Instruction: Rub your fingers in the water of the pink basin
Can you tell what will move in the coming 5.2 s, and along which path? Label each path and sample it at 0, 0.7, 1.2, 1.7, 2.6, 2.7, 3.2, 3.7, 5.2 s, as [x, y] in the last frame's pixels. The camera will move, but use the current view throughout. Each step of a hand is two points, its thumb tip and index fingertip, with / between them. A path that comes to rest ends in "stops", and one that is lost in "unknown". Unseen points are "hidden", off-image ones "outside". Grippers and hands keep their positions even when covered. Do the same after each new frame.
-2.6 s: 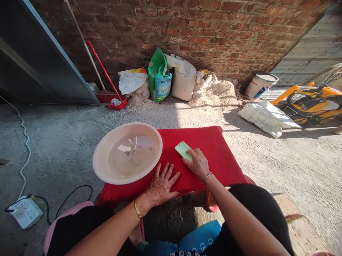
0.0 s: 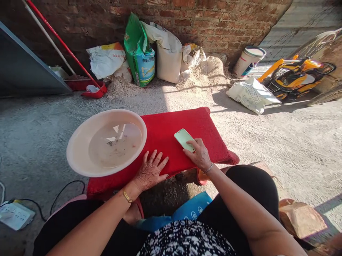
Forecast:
light green scrub brush: [185, 140] [189, 141] [164, 128] [170, 118] [175, 128] [186, 125] [188, 154] [194, 156] [155, 176]
left hand: [168, 175]/[167, 159] [168, 175]/[168, 159] [169, 176]/[169, 159] [169, 177]/[169, 160] [169, 174]/[168, 158] [169, 175]/[168, 158] [167, 173]/[167, 158] [165, 171]/[166, 158] [123, 186]/[125, 182]
right hand: [185, 149]/[186, 143] [190, 149]/[192, 143] [162, 136]/[164, 130] [168, 124]/[172, 119] [176, 135]/[177, 129] [185, 133]/[187, 127] [188, 163]/[189, 157] [193, 165]/[195, 159] [159, 188]/[160, 181]

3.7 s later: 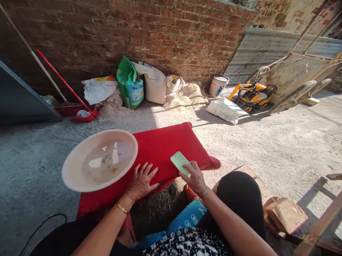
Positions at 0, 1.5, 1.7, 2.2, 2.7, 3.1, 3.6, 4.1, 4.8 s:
light green scrub brush: [181, 164] [148, 188] [166, 180] [157, 189] [147, 175] [148, 164] [147, 163] [179, 152] [183, 150]
left hand: [157, 182]/[158, 169] [116, 201]/[119, 198] [109, 204]/[112, 200] [103, 202]/[107, 199] [112, 201]/[112, 191] [127, 199]/[124, 197] [134, 194]/[131, 189] [150, 192]/[154, 176] [151, 190]/[155, 173]
right hand: [181, 172]/[182, 166] [152, 199]/[152, 191] [165, 191]/[166, 186] [166, 188]/[164, 189] [150, 184]/[152, 177] [145, 172]/[151, 168] [146, 171]/[152, 166] [178, 160]/[181, 157] [184, 157]/[186, 154]

